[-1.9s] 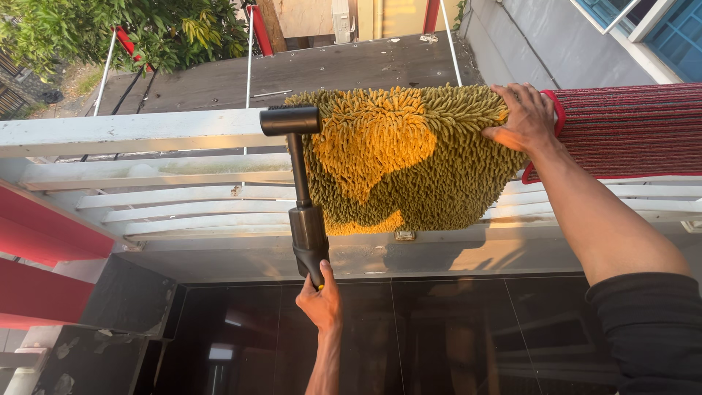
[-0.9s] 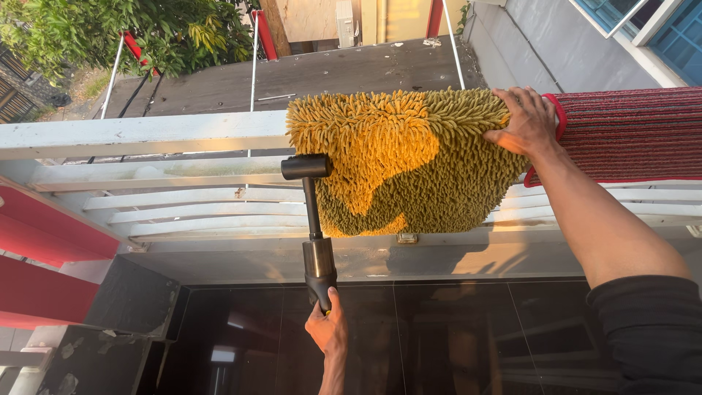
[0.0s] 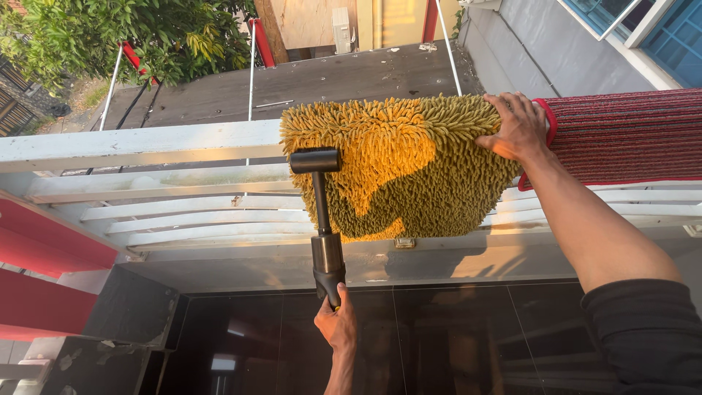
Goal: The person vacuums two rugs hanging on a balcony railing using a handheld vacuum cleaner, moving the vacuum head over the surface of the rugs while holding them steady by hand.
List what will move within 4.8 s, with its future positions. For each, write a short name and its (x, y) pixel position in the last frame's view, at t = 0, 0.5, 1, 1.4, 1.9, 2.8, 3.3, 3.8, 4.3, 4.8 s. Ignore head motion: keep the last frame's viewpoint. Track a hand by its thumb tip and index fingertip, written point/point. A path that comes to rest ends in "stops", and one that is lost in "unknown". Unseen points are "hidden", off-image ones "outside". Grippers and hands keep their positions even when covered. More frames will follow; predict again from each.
black handheld vacuum cleaner: (327, 249) (326, 256) (332, 239) (333, 229) (336, 249) (348, 234) (350, 255) (357, 231) (357, 243) (369, 255)
left hand: (341, 283)/(349, 305) (341, 291)/(349, 312) (348, 277)/(355, 296) (348, 266)/(356, 285) (350, 285)/(357, 302) (362, 271)/(367, 284) (364, 293)/(369, 306) (369, 272)/(374, 285) (371, 279)/(376, 293) (379, 297)/(384, 310)

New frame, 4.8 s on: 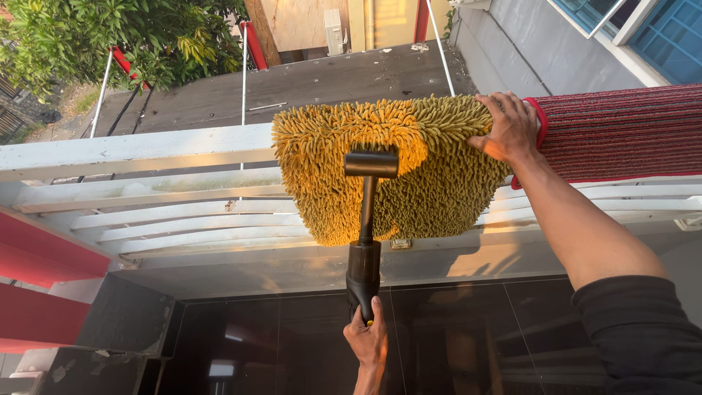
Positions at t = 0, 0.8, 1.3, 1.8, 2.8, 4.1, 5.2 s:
black handheld vacuum cleaner: (364, 257) (364, 250) (372, 247) (368, 236) (375, 257) (372, 268) (377, 254)
left hand: (376, 298)/(381, 311) (377, 287)/(384, 302) (384, 291)/(389, 303) (382, 276)/(389, 292) (388, 294)/(382, 297) stops

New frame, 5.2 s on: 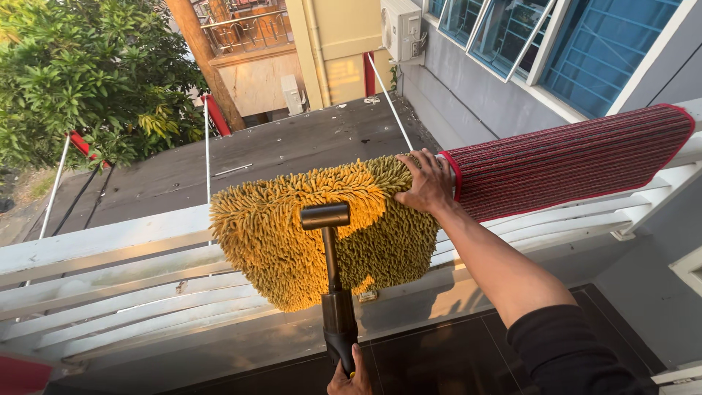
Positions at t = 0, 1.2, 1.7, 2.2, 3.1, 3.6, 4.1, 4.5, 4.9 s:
black handheld vacuum cleaner: (337, 307) (348, 297) (354, 315) (357, 283) (370, 303) (366, 283) (369, 310) (370, 275) (371, 274)
left hand: (354, 348)/(351, 349) (367, 337)/(374, 350) (370, 353)/(375, 363) (375, 325)/(381, 338) (390, 346)/(396, 359) (389, 321)/(394, 335) (391, 348)/(398, 364) (392, 316)/(396, 328) (394, 311)/(396, 323)

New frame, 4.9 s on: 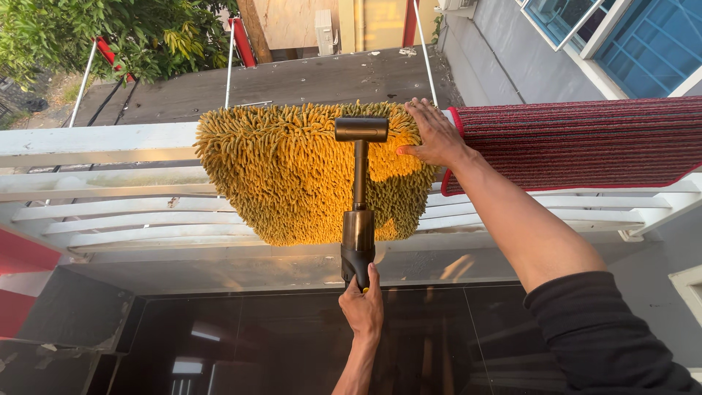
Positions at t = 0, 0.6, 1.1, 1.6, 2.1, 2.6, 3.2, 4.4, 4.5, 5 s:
black handheld vacuum cleaner: (358, 226) (359, 247) (370, 218) (371, 228) (370, 253) (380, 214) (380, 224) (393, 218) (390, 220) (389, 247)
left hand: (372, 265)/(373, 277) (373, 286)/(377, 303) (383, 262)/(385, 279) (385, 269)/(388, 286) (384, 292)/(390, 310) (391, 255)/(394, 272) (392, 265)/(397, 280) (398, 259)/(406, 282) (396, 262)/(403, 284) (395, 286)/(404, 307)
right hand: (398, 154)/(409, 102) (405, 155)/(409, 103) (419, 104)/(412, 93) (423, 100)/(414, 92) (422, 100)/(412, 98) (428, 95)/(413, 99) (424, 98)/(410, 101) (428, 106)/(412, 97) (427, 102)/(414, 97) (434, 91)/(414, 98)

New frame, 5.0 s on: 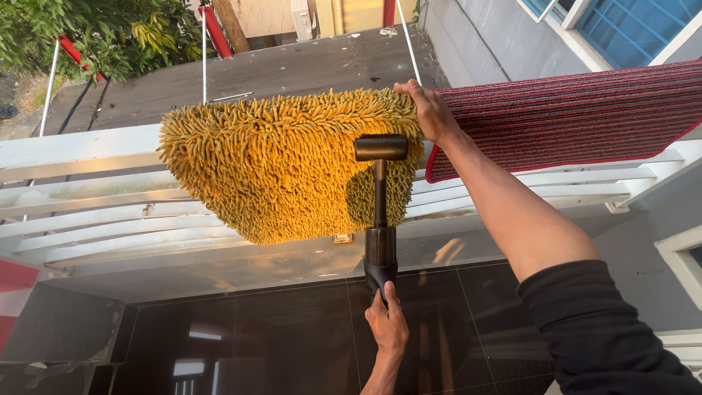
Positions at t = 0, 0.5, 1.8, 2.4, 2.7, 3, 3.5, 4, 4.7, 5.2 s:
black handheld vacuum cleaner: (381, 242) (387, 224) (394, 215) (396, 230) (395, 244) (385, 250) (298, 200) (121, 129) (106, 101) (106, 100)
left hand: (389, 282)/(399, 302) (396, 269)/(405, 290) (401, 260)/(407, 285) (405, 271)/(411, 294) (402, 282)/(409, 304) (390, 291)/(394, 307) (324, 248)/(322, 256) (188, 174)/(180, 176) (173, 149)/(166, 160) (180, 146)/(169, 156)
right hand: (416, 79)/(395, 87) (433, 69)/(405, 74) (443, 67)/(408, 71) (435, 70)/(407, 73) (435, 69)/(406, 73) (435, 72)/(406, 76) (407, 93)/(407, 79) (413, 104)/(419, 83) (417, 113)/(439, 121) (433, 113)/(443, 128)

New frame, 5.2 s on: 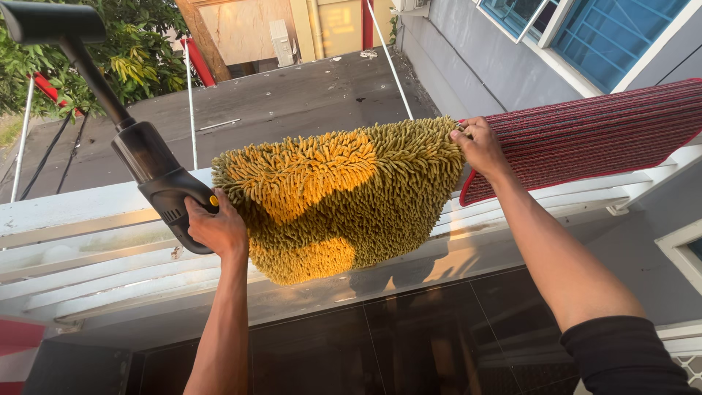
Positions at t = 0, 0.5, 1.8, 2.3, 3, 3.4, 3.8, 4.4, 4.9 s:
black handheld vacuum cleaner: (145, 151) (148, 156) (144, 176) (150, 174) (160, 171) (164, 168) (170, 183) (270, 219) (284, 260)
left hand: (217, 189)/(207, 201) (216, 189)/(211, 198) (220, 201)/(213, 217) (224, 199)/(216, 212) (231, 199)/(226, 209) (233, 198)/(229, 209) (238, 211)/(233, 213) (304, 263)/(304, 267) (309, 299)/(316, 317)
right hand: (453, 134)/(462, 147) (461, 139)/(469, 149) (451, 146)/(457, 150) (456, 148)/(463, 143) (455, 146)/(461, 151) (462, 143)/(461, 134) (455, 145)/(441, 129) (432, 152)/(434, 121) (425, 164)/(428, 120)

